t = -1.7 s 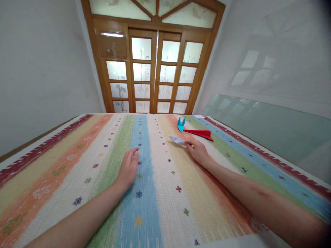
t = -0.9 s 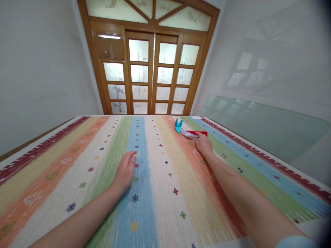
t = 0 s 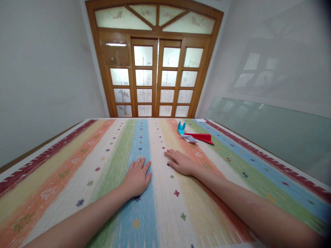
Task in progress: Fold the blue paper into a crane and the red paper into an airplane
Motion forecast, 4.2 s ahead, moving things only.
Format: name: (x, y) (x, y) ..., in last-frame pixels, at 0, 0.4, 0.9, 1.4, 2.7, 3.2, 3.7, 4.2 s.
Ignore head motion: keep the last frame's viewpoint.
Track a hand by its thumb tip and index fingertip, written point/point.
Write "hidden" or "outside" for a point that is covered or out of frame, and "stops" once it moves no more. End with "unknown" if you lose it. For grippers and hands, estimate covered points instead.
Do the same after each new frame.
left hand: (151, 174)/(151, 163) (144, 163)/(144, 153) (129, 144)/(125, 141) (128, 145)/(126, 143) (125, 142)/(128, 143) (127, 141)/(126, 148) (128, 140)/(128, 145) (130, 142)/(124, 134)
right hand: (169, 163)/(165, 153) (163, 149)/(162, 143) (164, 145)/(164, 142) (164, 146)/(162, 143) (167, 149)/(165, 149) (168, 146)/(163, 146) stops

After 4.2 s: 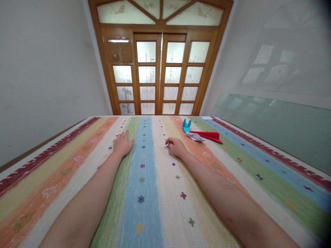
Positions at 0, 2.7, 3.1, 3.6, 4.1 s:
right hand: (172, 145)/(167, 145) (167, 144)/(167, 144) (184, 147)/(181, 145) (204, 140)/(201, 134) (205, 142)/(204, 135)

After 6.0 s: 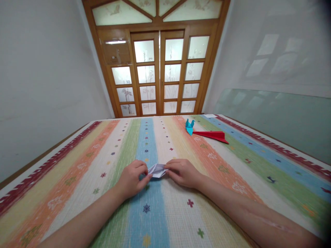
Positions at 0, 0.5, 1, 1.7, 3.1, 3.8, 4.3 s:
white origami paper figure: (157, 171) (156, 169) (152, 169) (153, 173) (154, 198) (151, 178) (150, 171)
left hand: (149, 175)/(148, 176) (148, 169)/(147, 171) (142, 159)/(140, 165) (142, 169)/(149, 165) (160, 189)/(163, 178) (150, 175)/(154, 169) (147, 168)/(151, 163)
right hand: (167, 172)/(162, 171) (168, 171)/(163, 172) (170, 168)/(164, 167) (170, 168)/(165, 168) (164, 181)/(162, 184) (167, 166)/(165, 160) (167, 166)/(163, 161)

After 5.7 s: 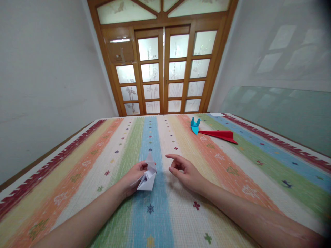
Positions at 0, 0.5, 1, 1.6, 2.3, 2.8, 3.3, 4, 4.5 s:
white origami paper figure: (148, 177) (148, 185) (152, 182) (159, 170) (162, 174) (165, 178) (163, 172) (155, 168) (152, 169)
left hand: (156, 168)/(156, 165) (156, 186)/(161, 176) (158, 183)/(160, 182) (157, 173)/(160, 166) (149, 163)/(150, 163) (144, 157)/(147, 155) (143, 156)/(141, 152) (158, 174)/(159, 168) (155, 170)/(156, 165)
right hand: (170, 168)/(165, 157) (166, 188)/(163, 161) (165, 191)/(160, 182) (166, 177)/(167, 177) (167, 169)/(171, 173) (170, 172)/(173, 176) (169, 167)/(172, 171) (165, 190)/(163, 191) (162, 185)/(165, 187)

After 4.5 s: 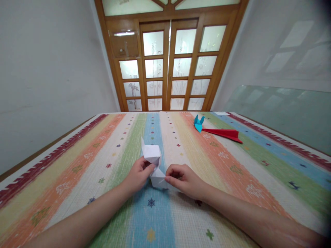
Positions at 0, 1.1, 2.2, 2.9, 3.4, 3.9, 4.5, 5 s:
white origami paper figure: (155, 164) (160, 170) (168, 161) (160, 174) (162, 180) (165, 173) (163, 175) (161, 175)
left hand: (157, 164)/(158, 160) (165, 172)/(167, 172) (158, 173)/(160, 155) (166, 175)/(166, 175) (165, 175)/(168, 175) (161, 167)/(160, 154) (157, 162)/(160, 164) (155, 158)/(156, 168)
right hand: (165, 180)/(168, 182) (171, 160)/(170, 165) (175, 160)/(171, 159) (174, 164)/(168, 165) (164, 176)/(168, 172) (167, 170)/(172, 168) (168, 168)/(169, 169) (167, 175)/(166, 175)

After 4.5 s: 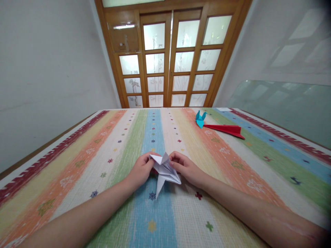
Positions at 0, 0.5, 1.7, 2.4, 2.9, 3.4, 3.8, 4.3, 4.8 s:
white origami paper figure: (164, 170) (162, 170) (164, 172) (166, 170) (165, 167) (162, 166) (160, 168) (162, 152) (164, 150)
left hand: (158, 157)/(161, 159) (156, 153)/(157, 163) (157, 157)/(156, 151) (155, 155)/(158, 153) (161, 165)/(160, 153) (154, 163)/(158, 153) (151, 161)/(155, 150) (151, 155)/(153, 154) (149, 147)/(153, 150)
right hand: (169, 163)/(170, 164) (168, 170)/(168, 169) (169, 170)/(169, 172) (170, 167)/(170, 170) (172, 161)/(174, 165) (173, 162)/(174, 166) (172, 166)/(172, 169) (184, 146)/(185, 149) (183, 145)/(184, 147)

